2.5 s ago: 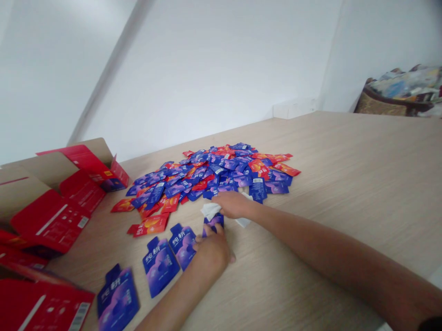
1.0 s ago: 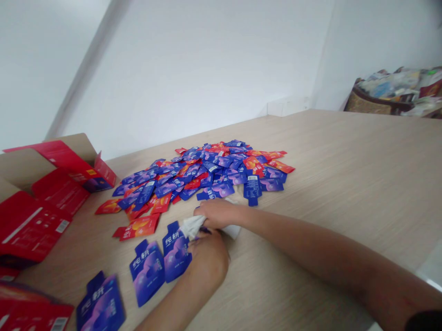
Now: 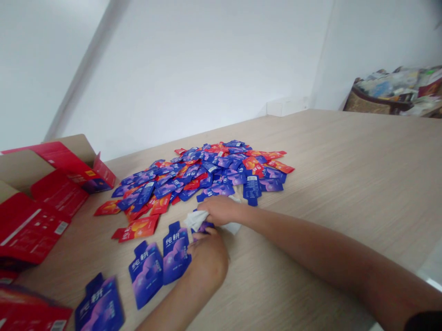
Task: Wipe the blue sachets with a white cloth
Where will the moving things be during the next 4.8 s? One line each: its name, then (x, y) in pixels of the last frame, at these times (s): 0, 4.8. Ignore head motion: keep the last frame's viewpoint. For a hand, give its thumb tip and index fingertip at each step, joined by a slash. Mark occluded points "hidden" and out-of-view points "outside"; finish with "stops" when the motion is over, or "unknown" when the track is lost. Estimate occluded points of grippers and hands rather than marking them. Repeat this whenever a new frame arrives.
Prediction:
blue sachet: (203, 230) (197, 238)

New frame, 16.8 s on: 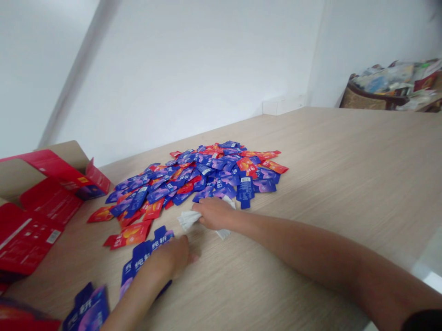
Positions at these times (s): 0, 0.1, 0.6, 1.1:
left hand: (194, 256)/(186, 247) (193, 255)/(185, 246) (190, 259)/(183, 255) (193, 270)/(188, 263)

